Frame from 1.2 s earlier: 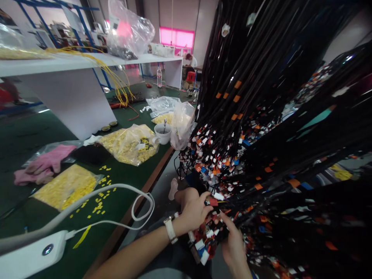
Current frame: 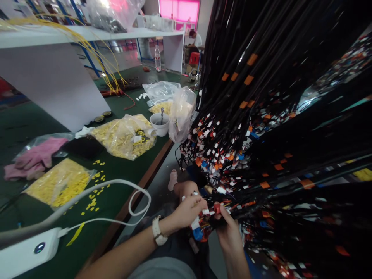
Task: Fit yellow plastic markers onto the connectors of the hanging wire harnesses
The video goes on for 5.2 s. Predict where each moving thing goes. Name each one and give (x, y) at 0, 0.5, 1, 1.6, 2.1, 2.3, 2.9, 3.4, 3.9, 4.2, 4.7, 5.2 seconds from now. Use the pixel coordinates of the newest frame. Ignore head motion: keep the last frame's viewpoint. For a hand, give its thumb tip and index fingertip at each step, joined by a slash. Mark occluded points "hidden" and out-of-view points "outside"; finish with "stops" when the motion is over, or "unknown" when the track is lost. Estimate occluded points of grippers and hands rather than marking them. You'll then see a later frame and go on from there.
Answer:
black wire harness bundle with connectors: (221, 210) (219, 213) (219, 213) (223, 213) (224, 214) (223, 217) stops
left hand: (207, 203)/(206, 210) (201, 207)/(203, 206) (203, 205)/(207, 204) (217, 212)/(218, 208) (216, 216)/(216, 211) (216, 218)/(216, 213) (217, 213)/(219, 210) (223, 214)/(220, 211) (223, 217)/(223, 216) (224, 217)/(224, 218) (222, 216)/(222, 207) (222, 217)/(220, 211)
right hand: (220, 206)/(221, 203) (224, 210)/(222, 206) (224, 207)/(223, 205) (228, 208)/(226, 205) (229, 209)/(226, 209) (229, 211)/(225, 210) (228, 211)/(226, 212) (227, 211)/(226, 212) (228, 211)/(225, 209) (228, 211)/(226, 211) (227, 212)/(225, 211) (225, 214)/(224, 211)

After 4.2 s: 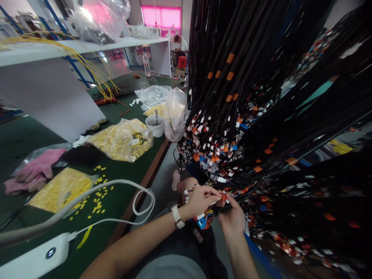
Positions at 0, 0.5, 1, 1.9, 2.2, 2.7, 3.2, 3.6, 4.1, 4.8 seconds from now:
black wire harness bundle with connectors: (222, 199) (221, 199) (221, 200) (212, 213) (212, 218) (221, 234) (223, 243) (224, 245) (228, 243) (235, 232)
left hand: (222, 198)/(222, 199) (220, 198)/(220, 192) (221, 200)/(219, 195) (199, 199)/(196, 210) (192, 214)/(194, 215) (197, 245)/(198, 244) (197, 247)/(199, 237) (192, 244)/(198, 233) (199, 228)/(197, 224) (216, 214)/(213, 215)
right hand: (225, 193)/(224, 194) (224, 194)/(223, 194) (223, 196)/(222, 194) (216, 203)/(216, 200) (215, 209)/(219, 212) (225, 227)/(230, 220) (229, 234)/(232, 230) (232, 239)/(233, 236) (237, 247)/(240, 243) (239, 236)/(237, 234)

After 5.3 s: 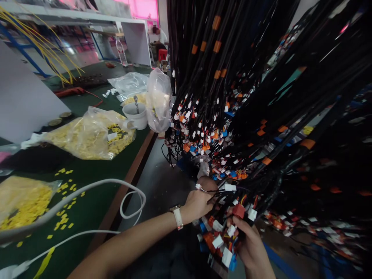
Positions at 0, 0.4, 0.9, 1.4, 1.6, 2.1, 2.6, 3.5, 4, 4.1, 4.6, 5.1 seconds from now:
black wire harness bundle with connectors: (229, 212) (230, 212) (229, 209) (225, 207) (225, 207) (230, 210) (221, 198) (223, 197) (223, 198) (223, 198) stops
small yellow plastic marker: hidden hidden hidden hidden hidden hidden hidden (203, 198) hidden hidden hidden (208, 205)
left hand: (211, 204)/(209, 204) (212, 204)/(215, 201) (215, 204)/(207, 208) (217, 218)/(213, 216) (214, 212)/(212, 215) (220, 211)/(215, 223) (206, 194)/(207, 200) (205, 197)/(209, 195) (206, 199)/(210, 197) (206, 197)/(210, 198) (208, 203)/(209, 204) (209, 206)/(211, 205)
right hand: (234, 217)/(232, 215) (234, 215)/(233, 215) (232, 213)/(232, 214) (227, 206)/(226, 205) (227, 205)/(227, 202) (231, 223)/(232, 216) (219, 194)/(214, 196) (225, 192)/(215, 201) (223, 193)/(215, 204) (224, 194)/(216, 205) (225, 204)/(219, 208) (227, 201)/(215, 207)

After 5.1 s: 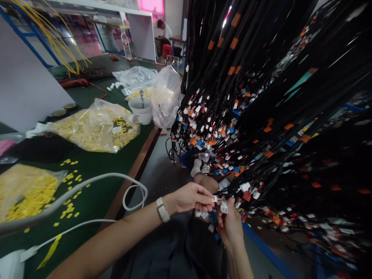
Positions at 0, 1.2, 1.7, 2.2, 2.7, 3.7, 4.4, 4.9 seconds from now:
black wire harness bundle with connectors: (230, 197) (233, 196) (235, 197) (236, 199) (236, 201) (236, 201) (239, 203) (239, 203)
left hand: (214, 201)/(215, 200) (215, 211)/(218, 213) (215, 216)/(216, 215) (217, 217)/(219, 216) (220, 219)/(216, 219) (218, 222)/(217, 221) stops
right hand: (231, 198)/(218, 203) (222, 193)/(217, 210) (220, 196)/(219, 214) (224, 198)/(218, 214) (224, 198)/(219, 216) (223, 200)/(221, 219) stops

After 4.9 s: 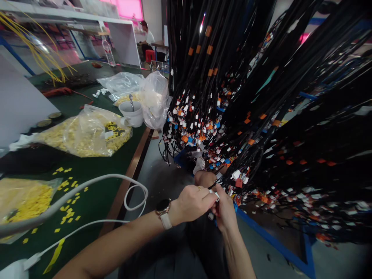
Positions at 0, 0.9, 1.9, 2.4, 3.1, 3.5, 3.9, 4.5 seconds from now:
black wire harness bundle with connectors: (228, 182) (228, 185) (235, 193) (239, 198) (242, 199) stops
left hand: (213, 201)/(211, 199) (217, 197)/(214, 193) (228, 230)/(223, 199) (218, 230)/(232, 217) (211, 232)/(215, 229) (206, 243)/(207, 241) (206, 248)/(206, 246) (215, 236)/(216, 233)
right hand: (216, 185)/(213, 199) (216, 185)/(214, 199) (229, 194)/(227, 208) (236, 200)/(235, 216) (237, 201)/(236, 217) (241, 205)/(238, 220) (241, 203)/(237, 218) (238, 197)/(233, 207)

